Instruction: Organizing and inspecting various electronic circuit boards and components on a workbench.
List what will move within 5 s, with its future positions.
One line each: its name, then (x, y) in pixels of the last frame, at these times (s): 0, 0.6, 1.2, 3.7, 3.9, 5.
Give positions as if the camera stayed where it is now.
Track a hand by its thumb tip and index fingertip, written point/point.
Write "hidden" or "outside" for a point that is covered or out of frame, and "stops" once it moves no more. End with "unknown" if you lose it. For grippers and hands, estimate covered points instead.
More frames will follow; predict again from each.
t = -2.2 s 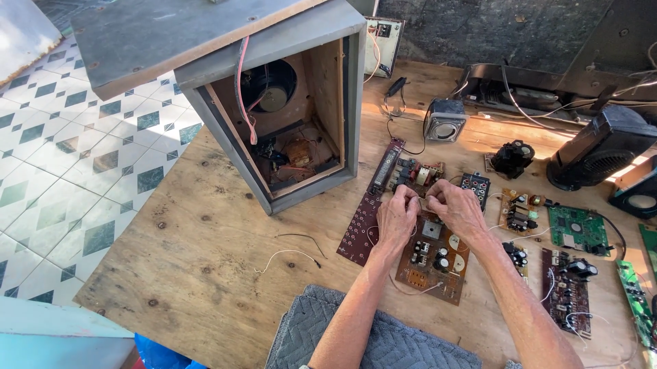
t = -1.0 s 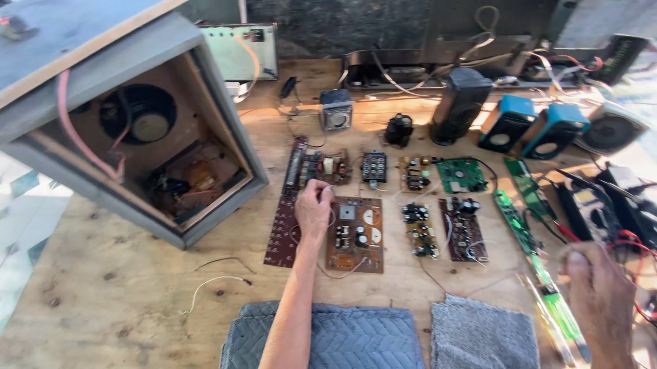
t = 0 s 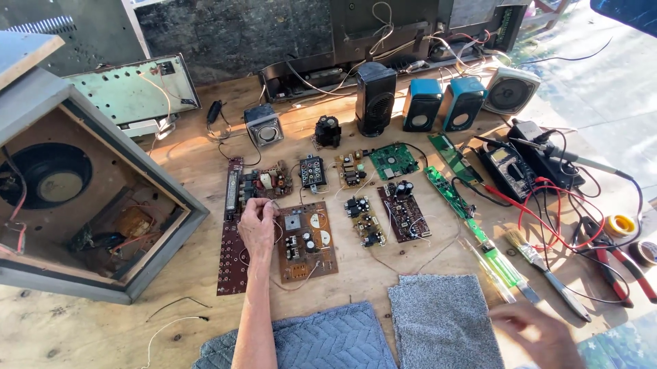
flat steel knife blade: hidden hidden hidden (474, 218) (391, 200) (282, 205)
right hand: (496, 325)/(490, 319) (533, 280)/(532, 274) (515, 282)/(513, 271) (485, 236)/(479, 229) (404, 213)/(396, 195) (283, 211)/(280, 197)

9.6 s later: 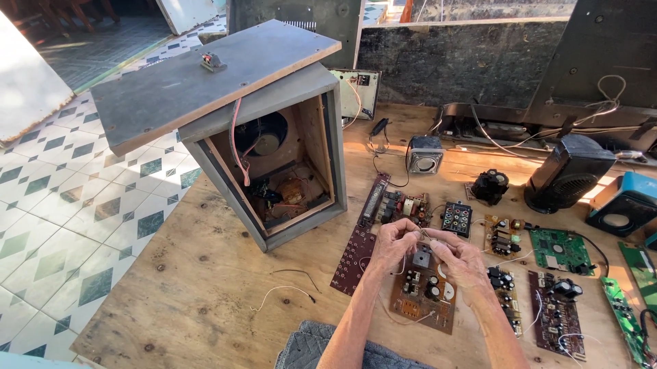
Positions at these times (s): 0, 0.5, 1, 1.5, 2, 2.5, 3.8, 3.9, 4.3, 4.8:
flat steel knife blade: (429, 239) (430, 240) (430, 239) (430, 239) (428, 239) (431, 239) (431, 239) (430, 239) (433, 239) (448, 238)

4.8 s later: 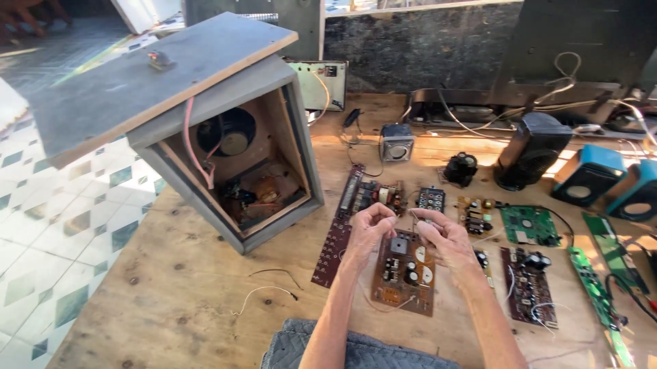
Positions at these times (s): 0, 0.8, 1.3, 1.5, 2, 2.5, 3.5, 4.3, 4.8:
flat steel knife blade: (422, 222) (405, 227) (407, 226) (408, 225) (407, 228) (413, 225) (409, 229) stops
thin white lead wire: (380, 239) (381, 241) (382, 242) (387, 242) (384, 242) (381, 239) (383, 230) (382, 226) (391, 229)
left hand: (396, 220)/(396, 219) (397, 221)/(398, 220) (398, 219)/(398, 219) (398, 221)/(399, 218) (400, 223)/(397, 219) (397, 224)/(396, 219) (379, 233)/(381, 233) (375, 224)/(384, 224) (390, 229)/(390, 228)
right hand: (419, 225)/(410, 211) (406, 232)/(401, 216) (407, 228)/(401, 215) (410, 227)/(404, 213) (407, 230)/(403, 216) (413, 226)/(409, 212) (410, 234)/(408, 221) (412, 239)/(410, 224) (409, 242)/(408, 227)

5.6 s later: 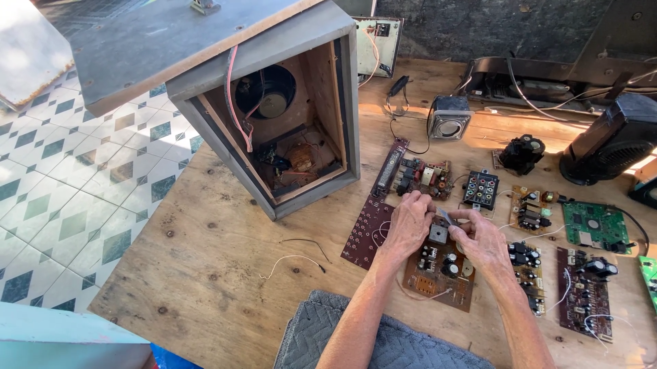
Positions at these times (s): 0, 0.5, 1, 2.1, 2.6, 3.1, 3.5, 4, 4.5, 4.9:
flat steel knife blade: (450, 220) (450, 222) (449, 220) (463, 211) (466, 208) (467, 214) (474, 215) (465, 219) (477, 215) (474, 216)
thin white lead wire: (432, 214) (432, 214) (432, 213) (422, 230) (420, 238) (418, 239) (417, 243) (419, 243) (448, 217) (433, 217)
left hand: (433, 213)/(430, 213) (432, 213)/(429, 214) (435, 211)/(430, 212) (447, 212)/(449, 212) (454, 214)/(455, 211) (443, 201)/(452, 197) (440, 190)/(447, 179) (443, 193)/(453, 183) (447, 221)/(450, 210) (426, 217)/(426, 215)
right hand: (452, 231)/(450, 215) (451, 231)/(450, 215) (451, 230)/(450, 215) (452, 216)/(450, 207) (453, 218)/(451, 215) (459, 228)/(453, 230) (455, 216)/(455, 211) (442, 224)/(445, 214) (456, 215)/(458, 212) (458, 216)/(458, 210)

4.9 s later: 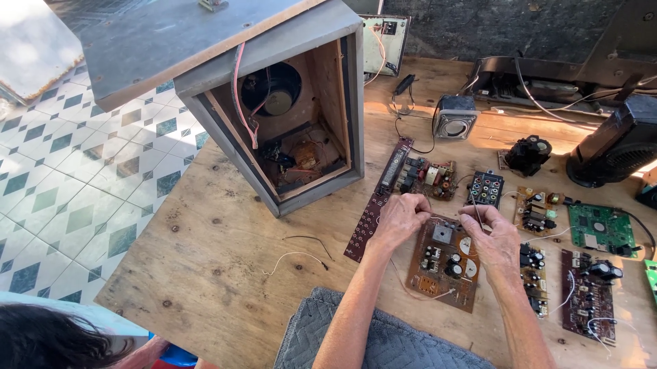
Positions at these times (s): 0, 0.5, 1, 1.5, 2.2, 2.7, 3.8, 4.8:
flat steel knife blade: (478, 216) (475, 217) (453, 225) (461, 218) (461, 215) (504, 272) (492, 342) (492, 342)
thin white lead wire: (436, 216) (434, 215) (429, 214) (431, 214) (426, 217) (427, 219) (418, 241) (419, 242)
right hand: (461, 216)/(462, 210) (461, 214)/(459, 209) (457, 231)/(453, 218) (462, 223)/(460, 207) (460, 222)/(460, 206) (511, 293)/(508, 272) outside outside

